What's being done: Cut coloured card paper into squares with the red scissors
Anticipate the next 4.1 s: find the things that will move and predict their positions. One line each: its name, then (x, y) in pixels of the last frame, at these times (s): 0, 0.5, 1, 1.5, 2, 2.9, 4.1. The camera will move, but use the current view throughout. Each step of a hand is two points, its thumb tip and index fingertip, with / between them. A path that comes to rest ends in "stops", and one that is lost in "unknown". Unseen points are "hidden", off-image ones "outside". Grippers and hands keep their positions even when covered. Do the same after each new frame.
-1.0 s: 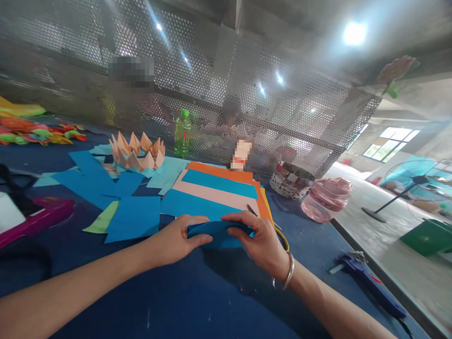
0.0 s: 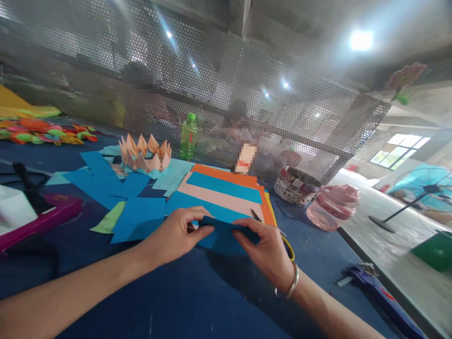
small blue card square: (223, 234) (225, 234) (225, 231) (225, 233) (236, 223) (221, 235) (223, 239)
left hand: (217, 227)/(217, 233) (222, 228)/(225, 218) (226, 229)/(230, 227) (225, 230)/(229, 228) (228, 240)/(228, 245) (215, 231)/(227, 219) (215, 237)/(228, 237)
right hand: (236, 231)/(229, 227) (234, 233)/(228, 229) (234, 233)/(227, 229) (235, 233)/(227, 229) (240, 223)/(239, 219) (247, 237)/(231, 236) (237, 241)/(225, 237)

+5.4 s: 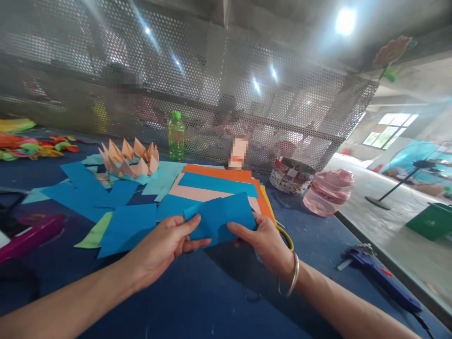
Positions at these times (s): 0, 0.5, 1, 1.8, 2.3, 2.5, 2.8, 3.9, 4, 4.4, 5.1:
red and yellow scissors: (282, 234) (282, 234) (282, 234) (266, 210) (258, 227) (263, 233) (258, 241) (257, 241) (257, 242) (256, 243) (258, 249)
small blue card square: (209, 222) (209, 224) (205, 223) (188, 200) (185, 194) (186, 194) (192, 200) (198, 209) (198, 209) (198, 209) (205, 218)
blue card piece: (240, 211) (242, 213) (236, 210) (212, 183) (208, 178) (210, 177) (219, 182) (228, 189) (228, 189) (228, 189) (227, 206)
left hand: (206, 214)/(197, 230) (208, 217)/(203, 224) (210, 219)/(210, 220) (192, 201)/(195, 202) (190, 196)/(192, 194) (192, 195)/(191, 198) (198, 201)/(185, 214) (200, 209)/(186, 217) (200, 209)/(185, 218) (201, 210)/(195, 215) (207, 216)/(208, 215)
right hand: (228, 224)/(228, 221) (226, 226)/(231, 233) (228, 226)/(240, 237) (264, 219)/(258, 209) (244, 231)/(243, 225) (244, 238)/(242, 235) (239, 248)/(240, 245) (237, 252)/(238, 248) (236, 251)/(238, 249) (232, 251)/(239, 250) (239, 259)/(244, 257)

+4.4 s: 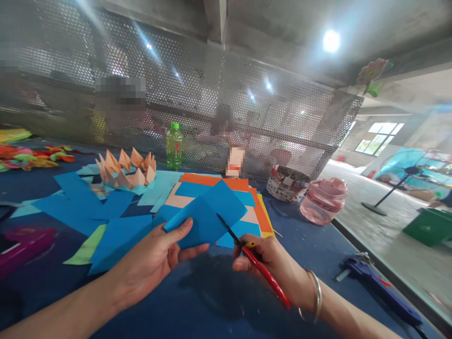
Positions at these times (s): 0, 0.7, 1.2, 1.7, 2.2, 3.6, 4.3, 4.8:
red and yellow scissors: (253, 257) (254, 263) (252, 263) (254, 266) (252, 266) (255, 267) (272, 240) (266, 233)
small blue card square: (195, 221) (202, 230) (203, 231) (208, 240) (207, 241) (213, 253) (206, 239) (205, 255)
blue card piece: (225, 201) (224, 218) (224, 218) hidden hidden hidden (207, 241) (208, 256)
narrow blue card offcut: hidden hidden hidden (240, 217) (240, 218) (241, 227) (256, 272) (256, 272)
left hand: (199, 222)/(192, 227) (204, 228)/(205, 227) (205, 227)/(207, 228) (208, 231)/(216, 230) (209, 233)/(217, 231) (216, 243)/(226, 236) (204, 232)/(205, 231) (209, 240)/(205, 227)
right hand: (229, 265)/(237, 264) (236, 274)/(242, 271) (234, 273)/(245, 271) (236, 272)/(241, 271) (234, 278)/(246, 273) (235, 272)/(248, 275) (267, 237)/(273, 237) (240, 248)/(240, 243)

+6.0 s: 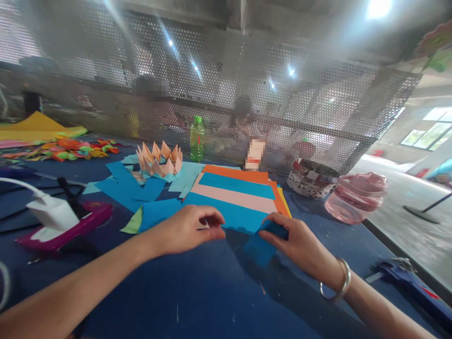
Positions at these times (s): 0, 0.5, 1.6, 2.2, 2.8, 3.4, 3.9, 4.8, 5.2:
small blue card square: (161, 211) (161, 211) (161, 211) (166, 218) (167, 217) (165, 218) (165, 212) (235, 245) (238, 244)
narrow blue card offcut: (264, 245) (199, 196) hidden hidden hidden hidden hidden hidden hidden
left hand: (225, 231)/(223, 227) (189, 196)/(189, 201) (164, 199)/(160, 203) (164, 213)/(166, 203) (165, 212)/(163, 207) (160, 204)/(166, 202) (167, 190)/(165, 200) (238, 220)/(236, 224) (232, 233)/(216, 233)
right hand: (260, 234)/(263, 238) (249, 240)/(247, 235) (251, 244)/(246, 236) (251, 247)/(244, 239) (251, 249)/(243, 241) (251, 248)/(243, 241) (259, 232)/(253, 228) (236, 243)/(245, 251) (247, 236)/(257, 250)

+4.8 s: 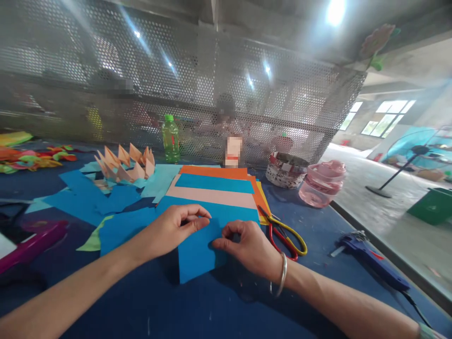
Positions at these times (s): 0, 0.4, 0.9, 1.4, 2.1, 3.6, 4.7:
small blue card square: (203, 247) (208, 245) (222, 220) (225, 216) (232, 204) (215, 232) (209, 224)
blue card piece: (198, 256) (202, 252) (150, 211) (128, 233) (120, 242) stops
long blue card strip: (215, 211) (215, 211) (215, 211) (215, 211) (199, 198) (245, 204) (239, 206)
left hand: (211, 220)/(211, 224) (205, 234)/(189, 237) (150, 202)/(137, 207) (158, 205)/(148, 204) (170, 189)/(164, 188) (211, 224)/(211, 229) (205, 214)/(203, 224)
right hand: (211, 243)/(221, 250) (222, 234)/(232, 246) (234, 215)/(244, 226) (235, 213)/(238, 218) (241, 204)/(247, 214) (226, 223)/(239, 236) (224, 221)/(230, 232)

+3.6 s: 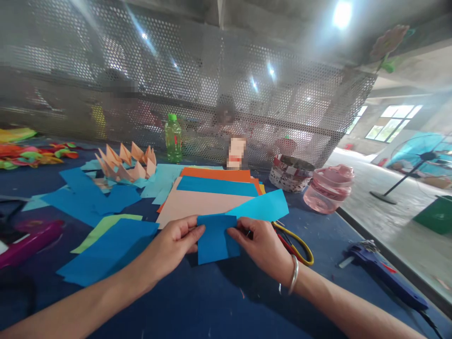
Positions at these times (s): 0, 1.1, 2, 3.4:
small blue card square: (218, 238) (211, 230) stops
long blue card strip: (251, 211) (245, 213) (235, 216) (235, 217)
left hand: (214, 230)/(213, 235) (207, 219)/(205, 229) (211, 224)/(208, 235) (212, 230)/(209, 238)
right hand: (229, 229)/(242, 243) (227, 227)/(233, 239) (228, 223)/(232, 229) (229, 224)/(233, 233)

